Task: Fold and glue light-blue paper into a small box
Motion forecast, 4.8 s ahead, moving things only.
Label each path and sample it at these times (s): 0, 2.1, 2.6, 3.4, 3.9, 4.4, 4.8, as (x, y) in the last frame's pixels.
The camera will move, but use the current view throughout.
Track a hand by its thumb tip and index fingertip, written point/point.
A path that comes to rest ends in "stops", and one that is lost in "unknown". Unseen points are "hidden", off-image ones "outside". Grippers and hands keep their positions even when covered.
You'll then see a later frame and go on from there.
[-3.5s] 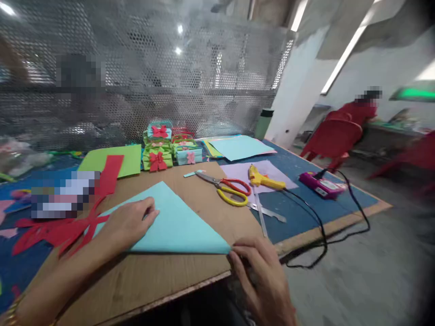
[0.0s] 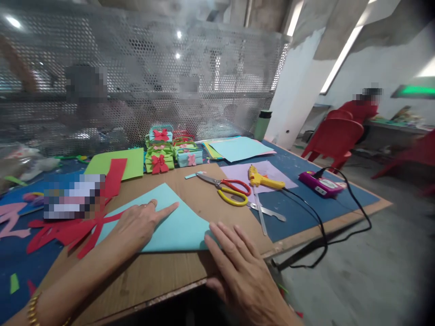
light-blue folded paper: (170, 225) (173, 220) (176, 224) (170, 217) (171, 216) (165, 217) (166, 217)
red paper cutout scraps: (71, 231) (71, 231) (71, 231) (69, 229) (68, 231) outside (19, 255)
left hand: (149, 213)/(176, 203) (155, 209)/(177, 201) (157, 210)/(175, 203) (72, 247)/(84, 236) (66, 242)/(95, 227) (94, 226)/(101, 220) (103, 232)/(98, 237)
right hand: (210, 274)/(207, 240) (216, 270)/(209, 240) (181, 197)/(169, 197) (178, 202)/(174, 200) (179, 202)/(176, 201) stops

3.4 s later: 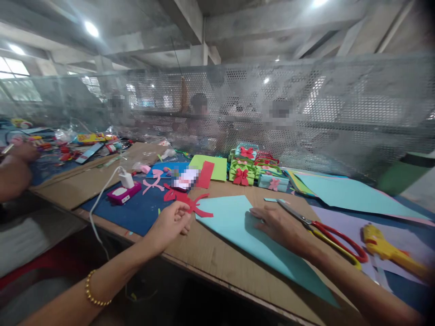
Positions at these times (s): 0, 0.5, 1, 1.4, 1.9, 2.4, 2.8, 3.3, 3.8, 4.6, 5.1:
red paper cutout scraps: (187, 201) (182, 202) (165, 202) (171, 204) stops
left hand: (189, 213)/(191, 210) (182, 207)/(193, 207) (202, 207)/(202, 205) (204, 214)/(201, 215) (206, 209)/(207, 214) (211, 210)/(208, 211) (213, 215)/(209, 210) (221, 217)/(217, 213) (219, 227)/(217, 234) (215, 226)/(215, 229) (213, 219)/(210, 216)

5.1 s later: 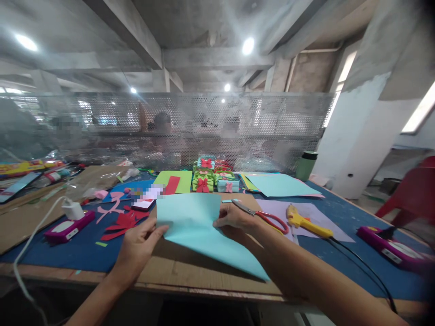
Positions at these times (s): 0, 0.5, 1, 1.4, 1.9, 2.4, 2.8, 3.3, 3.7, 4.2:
light-blue folded paper: (200, 230) (207, 188) (205, 261) (201, 262) (210, 241) (209, 236) stops
left hand: (168, 226)/(168, 225) (178, 189)/(175, 191) (169, 247)/(177, 246) (160, 255)/(176, 253) (171, 242)/(165, 252) (174, 232)/(164, 243) (173, 232)/(170, 237) (173, 232)/(165, 241) (174, 231)/(167, 240) (175, 231)/(170, 239)
right hand: (214, 222)/(214, 217) (227, 178)/(231, 180) (234, 251)/(235, 262) (241, 275)/(231, 276) (229, 286)/(232, 277) (228, 250)/(241, 265) (227, 247)/(241, 258) (227, 244)/(238, 256) stops

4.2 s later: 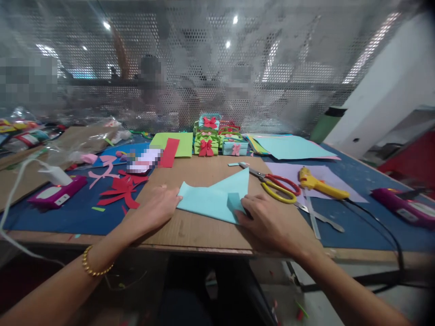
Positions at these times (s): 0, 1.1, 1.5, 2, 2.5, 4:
left hand: (179, 195)/(175, 203) (179, 192)/(171, 204) (179, 195)/(170, 203) (178, 197)/(171, 202) (179, 195)/(170, 202) (193, 213)/(206, 204)

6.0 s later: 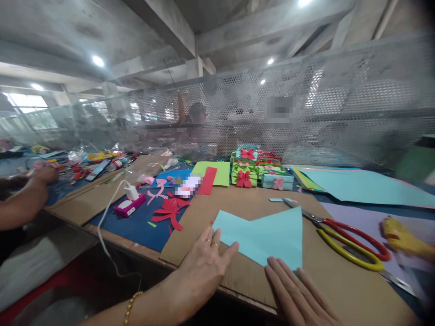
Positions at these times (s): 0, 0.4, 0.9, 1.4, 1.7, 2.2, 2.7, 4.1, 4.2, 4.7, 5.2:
light-blue folded paper: (264, 236) (258, 243) (254, 240) (239, 232) (239, 230) (246, 231) (246, 231) (249, 230) (253, 238) (260, 253) (260, 254)
red and yellow scissors: (343, 239) (343, 239) (343, 239) (343, 239) (343, 239) (335, 237) (296, 202) stops
flat metal knife: (402, 286) (402, 286) (402, 286) (402, 286) (432, 305) hidden hidden hidden outside (341, 279) (349, 287)
left hand: (220, 261)/(236, 240) (203, 254)/(235, 254) (206, 255)/(235, 251) (206, 255)/(226, 244) (203, 251)/(224, 242) (204, 248)/(231, 243) (205, 250)/(232, 245) (212, 246)/(234, 242) (211, 251)/(235, 247) (210, 266)/(236, 261) (207, 265)/(235, 260)
right hand: (276, 303)/(263, 268) outside/(288, 289) (342, 242)/(345, 251) outside outside (342, 248)/(340, 237) (303, 207)/(301, 198) unknown

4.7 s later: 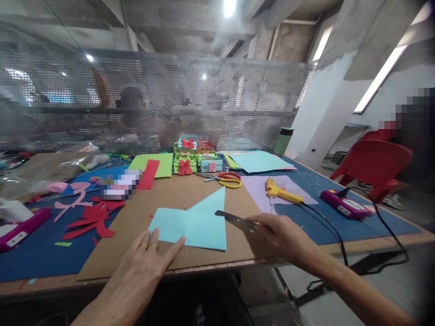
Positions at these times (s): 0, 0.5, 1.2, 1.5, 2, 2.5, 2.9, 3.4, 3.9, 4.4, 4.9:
flat metal knife: (241, 221) (243, 223) (243, 253) (241, 251) (247, 256) (244, 220) (238, 229) (215, 258) (208, 256) (204, 258) (198, 261)
left hand: (154, 254)/(179, 239) (150, 255)/(178, 239) (190, 236)/(188, 237) (206, 232)/(219, 226) (205, 229)/(218, 225) (204, 234)/(204, 219) (202, 234)/(201, 222) (192, 229)/(197, 227) (173, 236)/(186, 232) stops
right hand: (258, 224)/(246, 222) (259, 231)/(248, 230) (252, 258)/(236, 249) (252, 260)/(235, 251) (269, 266)/(251, 253) (255, 228)/(243, 221) (252, 238)/(240, 232) (235, 267)/(222, 255) (230, 265)/(217, 258) (229, 266)/(216, 256) (223, 268)/(211, 256)

